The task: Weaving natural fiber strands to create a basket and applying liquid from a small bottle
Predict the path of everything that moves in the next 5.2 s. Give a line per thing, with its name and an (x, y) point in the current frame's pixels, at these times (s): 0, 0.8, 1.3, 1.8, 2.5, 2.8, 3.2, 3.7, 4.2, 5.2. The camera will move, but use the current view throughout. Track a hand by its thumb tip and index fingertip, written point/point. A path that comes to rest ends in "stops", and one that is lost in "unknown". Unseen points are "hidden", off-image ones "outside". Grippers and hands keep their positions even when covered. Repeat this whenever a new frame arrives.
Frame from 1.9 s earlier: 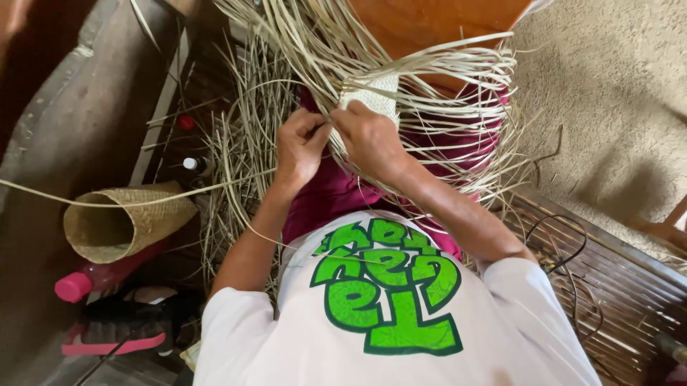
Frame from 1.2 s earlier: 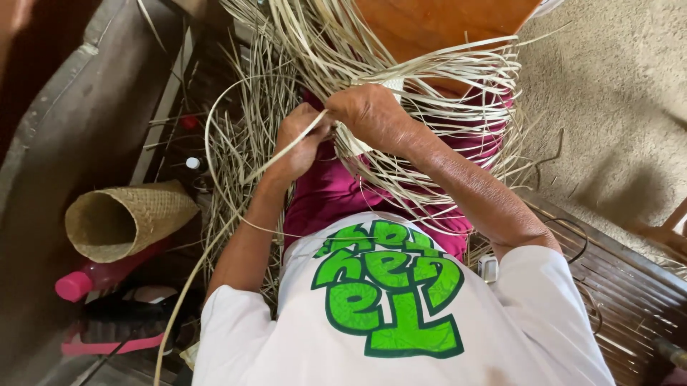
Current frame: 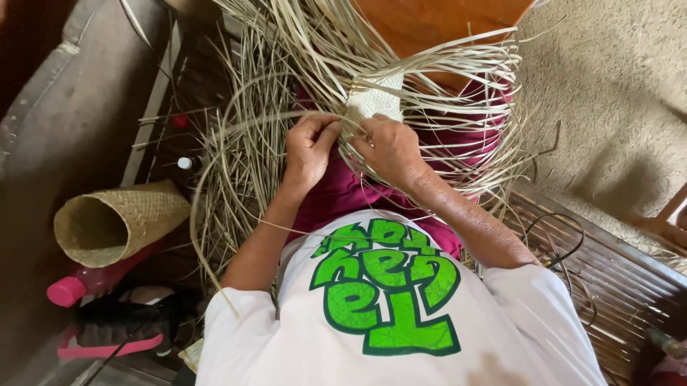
left hand: (338, 125)/(340, 123) (340, 126)/(335, 127) (341, 120)/(337, 121) (339, 117)/(336, 122) (341, 119)/(341, 121) (336, 119)/(329, 119) (336, 115)/(332, 116) (337, 108)/(339, 112) (340, 121)/(333, 115) (332, 105)/(326, 108)
right hand: (355, 139)/(365, 139) (332, 116)/(326, 106) (327, 97)/(331, 98) (349, 139)/(353, 139) (347, 120)/(343, 120) (340, 114)/(336, 107) (335, 105)/(329, 96) (354, 137)/(357, 134) (351, 165)/(345, 155) (372, 159)/(370, 162)

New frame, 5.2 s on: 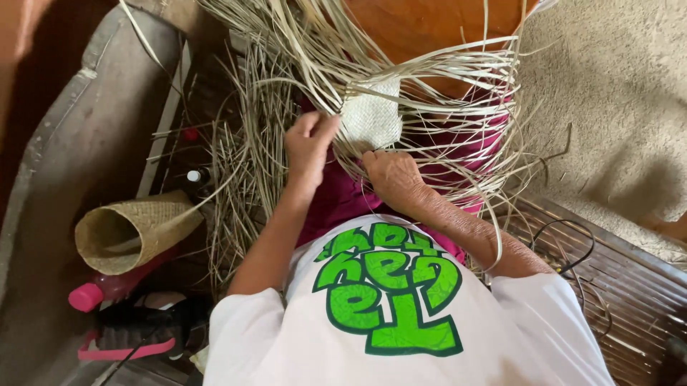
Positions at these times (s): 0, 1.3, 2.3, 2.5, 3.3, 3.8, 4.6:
left hand: (334, 114)/(329, 117) (337, 125)/(335, 121) (330, 131)/(327, 140) (350, 137)/(350, 134) (332, 131)/(330, 128) (330, 128)/(330, 127) (331, 124)/(330, 116)
right hand: (376, 165)/(375, 168) (343, 126)/(340, 123) (351, 130)/(345, 124) (362, 141)/(356, 139) (346, 134)/(344, 127) (332, 111)/(334, 116) (329, 113)/(333, 114)

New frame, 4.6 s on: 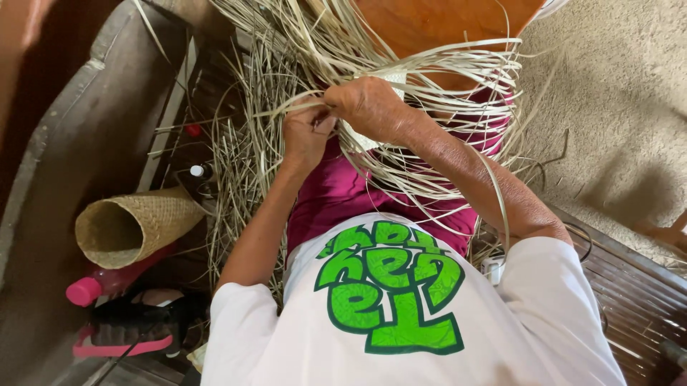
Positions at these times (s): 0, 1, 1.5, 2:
left hand: (334, 120)/(332, 111) (344, 119)/(348, 117) (344, 118)/(340, 120) (342, 119)/(342, 119)
right hand: (332, 109)/(336, 109) (361, 123)/(364, 131) (350, 113)/(339, 111) (352, 90)/(359, 98)

